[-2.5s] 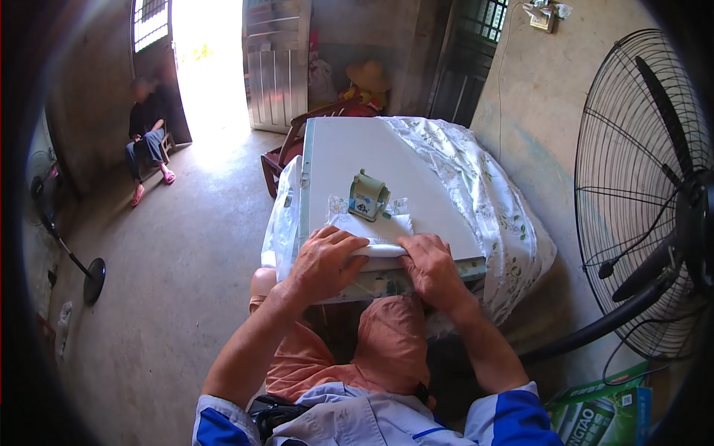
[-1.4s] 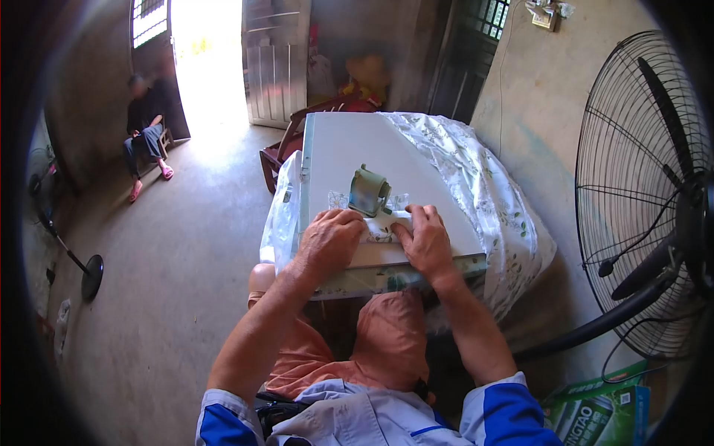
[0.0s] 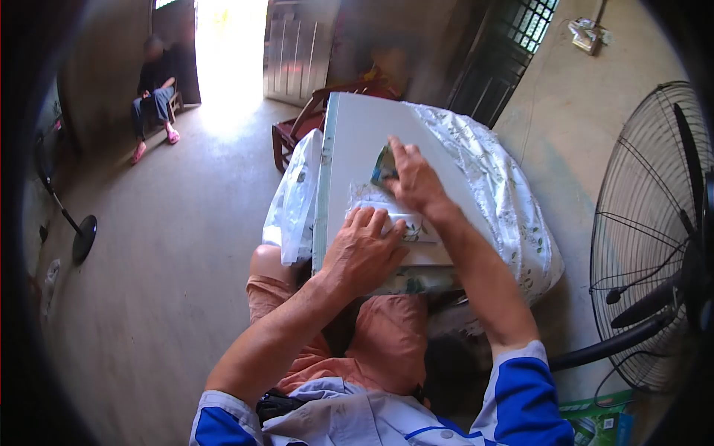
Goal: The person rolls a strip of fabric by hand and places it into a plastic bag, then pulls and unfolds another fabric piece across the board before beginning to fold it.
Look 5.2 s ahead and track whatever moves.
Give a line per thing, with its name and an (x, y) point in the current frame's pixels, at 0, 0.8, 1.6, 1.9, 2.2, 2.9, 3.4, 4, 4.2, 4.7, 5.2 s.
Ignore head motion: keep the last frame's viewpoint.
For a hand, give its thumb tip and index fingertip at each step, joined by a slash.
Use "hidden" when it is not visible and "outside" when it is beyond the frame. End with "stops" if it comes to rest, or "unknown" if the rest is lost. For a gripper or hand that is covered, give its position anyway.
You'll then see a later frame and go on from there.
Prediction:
white floral fabric strip: (402, 226) (405, 227) (407, 224) (406, 224) (405, 223) (402, 223) (406, 252) (396, 286) (396, 283) (391, 288) (400, 237)
green pencil sharpener: (385, 167) (399, 145) stops
left hand: (402, 250)/(402, 222) (398, 250)/(400, 230) (386, 226)/(385, 206) (384, 221)/(379, 202) (384, 219)/(377, 201) (393, 238)/(383, 220) (387, 259)/(383, 242) (367, 304)/(373, 290) (369, 308)/(372, 291) (351, 322)/(355, 311) (282, 209)/(278, 197)
right hand: (387, 181)/(393, 136) (419, 263)/(418, 234) (431, 234)/(429, 212) (429, 223)/(434, 204) (424, 220)/(435, 203) (420, 232)/(422, 217) (428, 256)/(436, 234) (432, 274)/(423, 255) (392, 304)/(385, 285) (372, 306)/(369, 289) (387, 255)/(386, 237)

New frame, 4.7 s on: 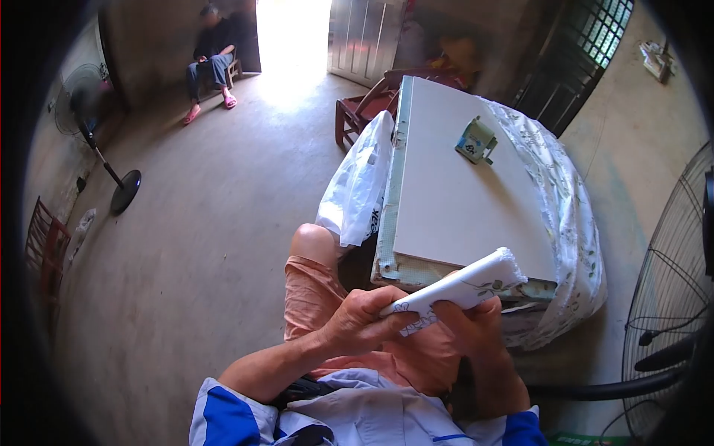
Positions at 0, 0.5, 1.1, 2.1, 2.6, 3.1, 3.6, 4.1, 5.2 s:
white floral fabric strip: (457, 292) (475, 240) (462, 253) (336, 185) (338, 191) (342, 202) (344, 215) hidden hidden
white plastic bag: (357, 184) (357, 184) (364, 172) (320, 165) (315, 160) (319, 156) (317, 157) (316, 157) (387, 173)
left hand: (410, 321)/(416, 310) (350, 190)/(346, 176) (339, 171)/(335, 153) (291, 166)/(298, 162) (289, 172)/(295, 166) (292, 171)/(297, 164) (297, 172)/(302, 164) (299, 171)/(306, 164) (319, 170)/(329, 175)
right hand: (435, 307)/(435, 290) (458, 257)/(460, 238) (438, 272)/(443, 253) (353, 179)/(353, 176) (345, 191)/(347, 193) (350, 205)/(354, 206) (349, 218)/(352, 215) (345, 206)/(343, 209) (479, 348)/(477, 340)

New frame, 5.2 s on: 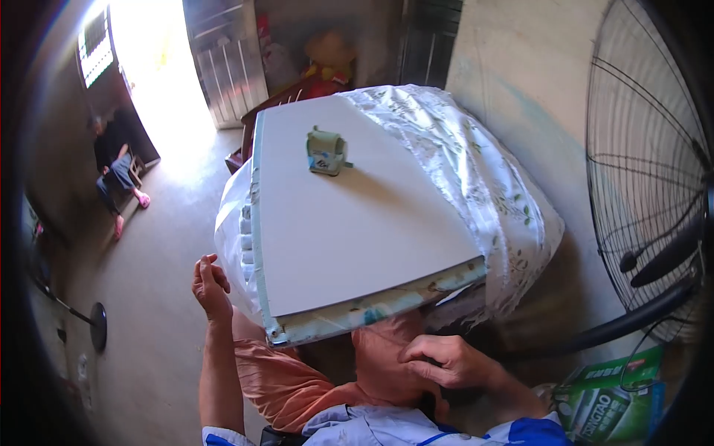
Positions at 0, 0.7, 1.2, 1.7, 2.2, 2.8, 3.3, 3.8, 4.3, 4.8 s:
white floral fabric strip: hidden hidden hidden (496, 181) (502, 192) (488, 213) (478, 236) (441, 218) (449, 228) (459, 243)
left hand: (201, 258)/(213, 257) (327, 335)/(331, 335) (350, 372)/(353, 368) (351, 371)/(354, 371) (365, 366)/(369, 365) (482, 266)/(476, 257) (463, 276)/(463, 273) (417, 297)/(425, 288) (425, 335)/(434, 323) (445, 373)/(446, 340)
right hand: (413, 368)/(406, 361) (527, 284)/(530, 274) (487, 263)/(505, 241) (510, 242)/(516, 244) (524, 232)/(522, 240) (472, 226)/(471, 230) (520, 258)/(509, 256) (434, 238)/(423, 235) (472, 286)/(454, 271) (470, 324)/(455, 316)

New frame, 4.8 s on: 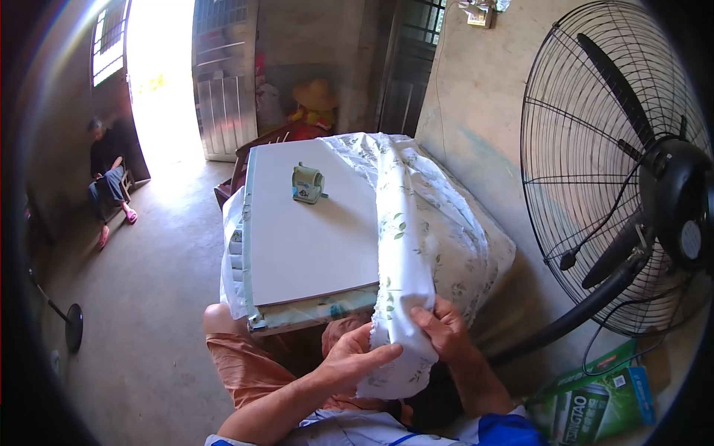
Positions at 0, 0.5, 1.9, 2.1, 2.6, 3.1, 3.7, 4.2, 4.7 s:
white floral fabric strip: (402, 245) (457, 207) (413, 252) (365, 251) (302, 198) (370, 205) (379, 136) (374, 143) (343, 126)
left hand: (395, 348)/(398, 328) (411, 381)/(417, 375) (376, 336)/(401, 329) (359, 319)/(375, 318) (281, 211)/(302, 209) (370, 354)/(381, 336) (326, 260)/(329, 249) (294, 340)/(302, 325) (241, 411)/(248, 406)
right hand: (414, 310)/(402, 304) (531, 258)/(532, 245) (436, 364)/(423, 347) (344, 415)/(318, 407) (376, 292)/(375, 271) (363, 160)/(356, 167) (401, 58)/(402, 65) (410, 70)/(403, 74) (409, 23)/(409, 22)

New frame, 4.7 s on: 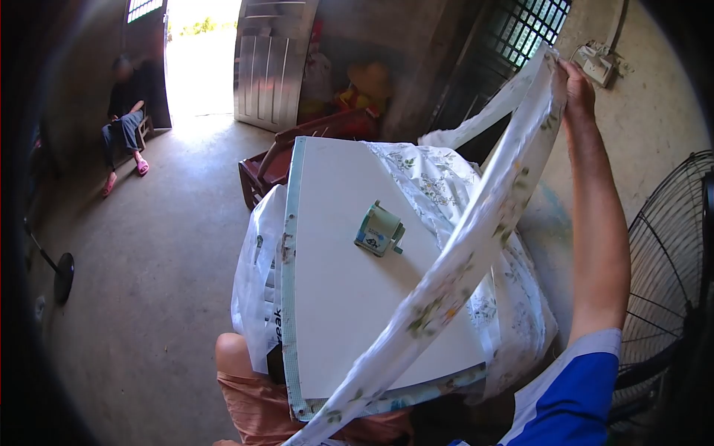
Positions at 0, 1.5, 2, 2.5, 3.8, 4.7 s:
white floral fabric strip: (491, 217) hidden (407, 302) (383, 235) (341, 263) (321, 235)

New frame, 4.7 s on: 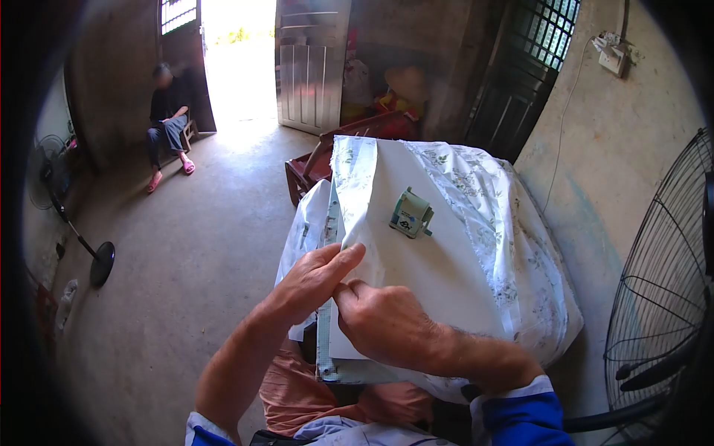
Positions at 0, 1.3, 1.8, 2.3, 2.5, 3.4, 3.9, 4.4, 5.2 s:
white floral fabric strip: (357, 206) (387, 175) (376, 197) (374, 205) (372, 208) (377, 229) (371, 252) (371, 242) (366, 255)
left hand: (359, 249)/(358, 256) (379, 82)/(375, 86) (362, 115)/(359, 119) (359, 128)/(354, 132) (354, 129)/(348, 133) (366, 256)/(369, 252) (359, 209)/(359, 204) (365, 233)/(366, 225) (356, 246)/(359, 245)
right hand: (349, 308)/(346, 288) (373, 344)/(362, 295) (387, 323)/(372, 287) (385, 322)/(374, 290) (388, 318)/(375, 288) (362, 318)/(358, 286) (414, 302)/(415, 281) (387, 274)/(387, 245) (381, 249)/(381, 237)

